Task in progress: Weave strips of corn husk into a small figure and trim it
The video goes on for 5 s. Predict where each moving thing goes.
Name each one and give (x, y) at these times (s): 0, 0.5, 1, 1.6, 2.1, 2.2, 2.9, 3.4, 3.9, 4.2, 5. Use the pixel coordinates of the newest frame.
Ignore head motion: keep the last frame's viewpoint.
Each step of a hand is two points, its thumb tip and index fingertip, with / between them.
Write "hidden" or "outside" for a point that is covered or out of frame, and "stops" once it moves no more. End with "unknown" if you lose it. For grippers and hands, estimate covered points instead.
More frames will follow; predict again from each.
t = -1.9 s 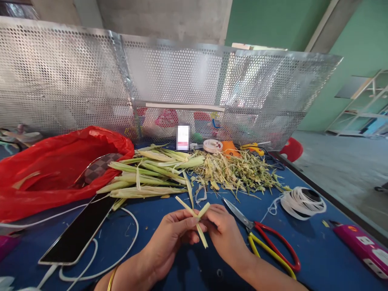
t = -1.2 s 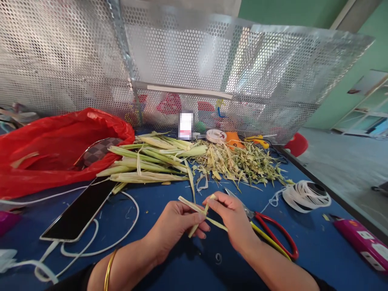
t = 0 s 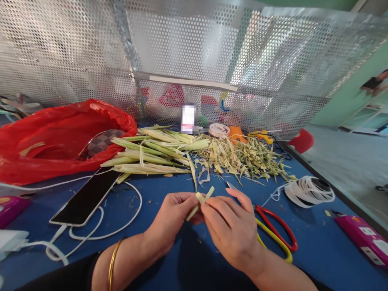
woven corn husk figure: (201, 200) (201, 196) (201, 195) (203, 197) (197, 192) (199, 195) (202, 198) (199, 192) (195, 187) (198, 190) (199, 196)
left hand: (207, 196)/(209, 209) (205, 195)/(211, 197) (207, 197)/(211, 195) (207, 198)/(209, 196) (202, 193)/(203, 192) (205, 198)/(206, 195) (210, 204)/(212, 201) (205, 197)/(208, 194) (200, 193)/(201, 191) (201, 193)/(202, 189) (206, 202)/(199, 201)
right hand: (209, 210)/(201, 207) (210, 211)/(199, 206) (198, 224)/(188, 216) (209, 196)/(209, 204) (211, 200)/(201, 203) (210, 200)/(202, 205) (206, 197)/(208, 204) (210, 202)/(203, 201) (207, 196)/(203, 200) (209, 191)/(206, 190) (206, 197)/(204, 200)

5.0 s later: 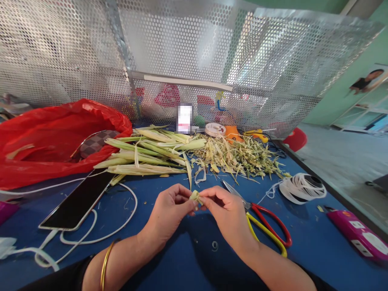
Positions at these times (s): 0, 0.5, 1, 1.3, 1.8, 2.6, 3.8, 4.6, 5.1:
woven corn husk figure: (195, 196) (197, 200) (197, 200) (197, 199) (200, 201) (200, 209) (203, 206) (199, 201) (193, 185)
left hand: (201, 202)/(195, 201) (200, 204)/(196, 205) (199, 205)/(201, 200) (199, 206)/(201, 193) (198, 209)/(200, 191) (204, 214)/(200, 204) (211, 213)/(206, 225) (208, 204)/(203, 220) (199, 193)/(203, 194)
right hand: (201, 197)/(199, 200) (201, 198)/(202, 203) (200, 202)/(203, 196) (199, 203)/(203, 193) (199, 204)/(203, 196) (201, 202)/(202, 203) (202, 195)/(201, 200) (208, 189)/(209, 196) (194, 200)/(194, 207)

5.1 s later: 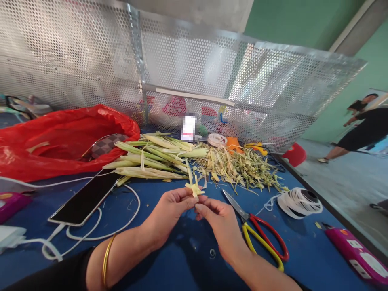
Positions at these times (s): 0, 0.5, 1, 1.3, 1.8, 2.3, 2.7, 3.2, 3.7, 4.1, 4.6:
woven corn husk figure: (195, 190) (197, 191) (195, 193) (194, 192) (194, 195) (197, 197) (195, 197) (202, 215) (204, 219) (205, 217) (198, 210)
left hand: (201, 198)/(204, 199) (202, 199)/(207, 198) (201, 199)/(204, 196) (198, 195)/(201, 194) (197, 196)/(198, 193) (204, 201)/(204, 204) (201, 197)/(198, 209) (207, 208)/(201, 227) (209, 222)/(209, 236) (210, 216)/(206, 232) (205, 204)/(206, 220)
right hand: (196, 204)/(195, 211) (199, 201)/(196, 205) (199, 206)/(200, 214) (197, 209)/(196, 219) (195, 211)/(196, 225) (201, 202)/(201, 210) (201, 206)/(202, 218) (202, 202)/(201, 205) (204, 208)/(206, 216) (208, 199)/(207, 208) (205, 199)/(206, 206)

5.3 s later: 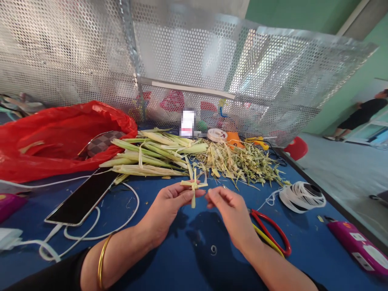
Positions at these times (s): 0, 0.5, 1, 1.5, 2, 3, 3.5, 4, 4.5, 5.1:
woven corn husk figure: (194, 186) (194, 193) (196, 193) (198, 197) (200, 205) (199, 205) (198, 205) (199, 206) (198, 203) (197, 206)
left hand: (199, 190)/(203, 187) (199, 197)/(201, 189) (202, 196)/(203, 190) (198, 192)/(203, 195) (206, 202)/(206, 208) (204, 202)/(205, 204) (203, 198)/(203, 207) (202, 203)/(201, 212) (200, 203)/(200, 211) (205, 205)/(200, 211)
right hand: (209, 192)/(206, 200) (193, 210)/(194, 222) (206, 193)/(206, 198) (206, 196)/(207, 204) (204, 197)/(203, 201) (204, 195)/(204, 199) (206, 196)/(202, 199) (203, 201)/(203, 204) (202, 202)/(200, 200) (206, 201)/(199, 205)

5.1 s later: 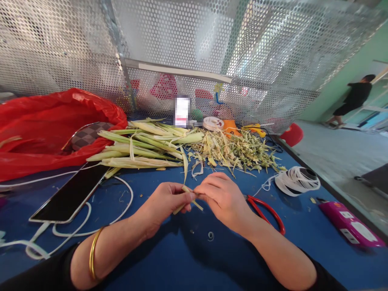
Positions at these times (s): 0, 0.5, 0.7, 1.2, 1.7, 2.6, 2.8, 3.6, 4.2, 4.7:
woven corn husk figure: (192, 197) (192, 207) (194, 208) (195, 194) (198, 197) (198, 196) (199, 195) (198, 206) (194, 195) (192, 195)
left hand: (200, 195)/(195, 202) (199, 201)/(198, 210) (197, 201)/(198, 208) (199, 194)/(199, 198) (201, 198)/(201, 203) (197, 186)/(197, 208) (201, 193)/(199, 203) (205, 209)/(200, 216) (199, 187)/(190, 204) (198, 193)/(194, 198)
right hand: (202, 191)/(195, 196) (208, 205)/(197, 207) (208, 204)/(196, 207) (198, 189)/(200, 194) (200, 187)/(204, 192) (204, 182)/(205, 188) (203, 184)/(204, 189) (195, 195)/(197, 200) (201, 186)/(203, 186) (200, 188)/(201, 188)

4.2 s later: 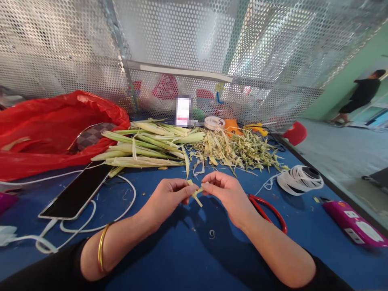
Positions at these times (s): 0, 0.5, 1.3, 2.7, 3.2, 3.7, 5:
left hand: (200, 185)/(191, 202) (199, 191)/(195, 197) (201, 188)/(200, 185) (200, 198)/(197, 201) (203, 193)/(201, 188) (203, 200)/(202, 203) (201, 190)/(193, 195)
right hand: (201, 184)/(204, 185) (201, 187)/(202, 187) (204, 183)/(205, 183) (202, 188)/(202, 190) (204, 182)/(206, 183) (197, 190)/(195, 192) (195, 195)/(201, 196)

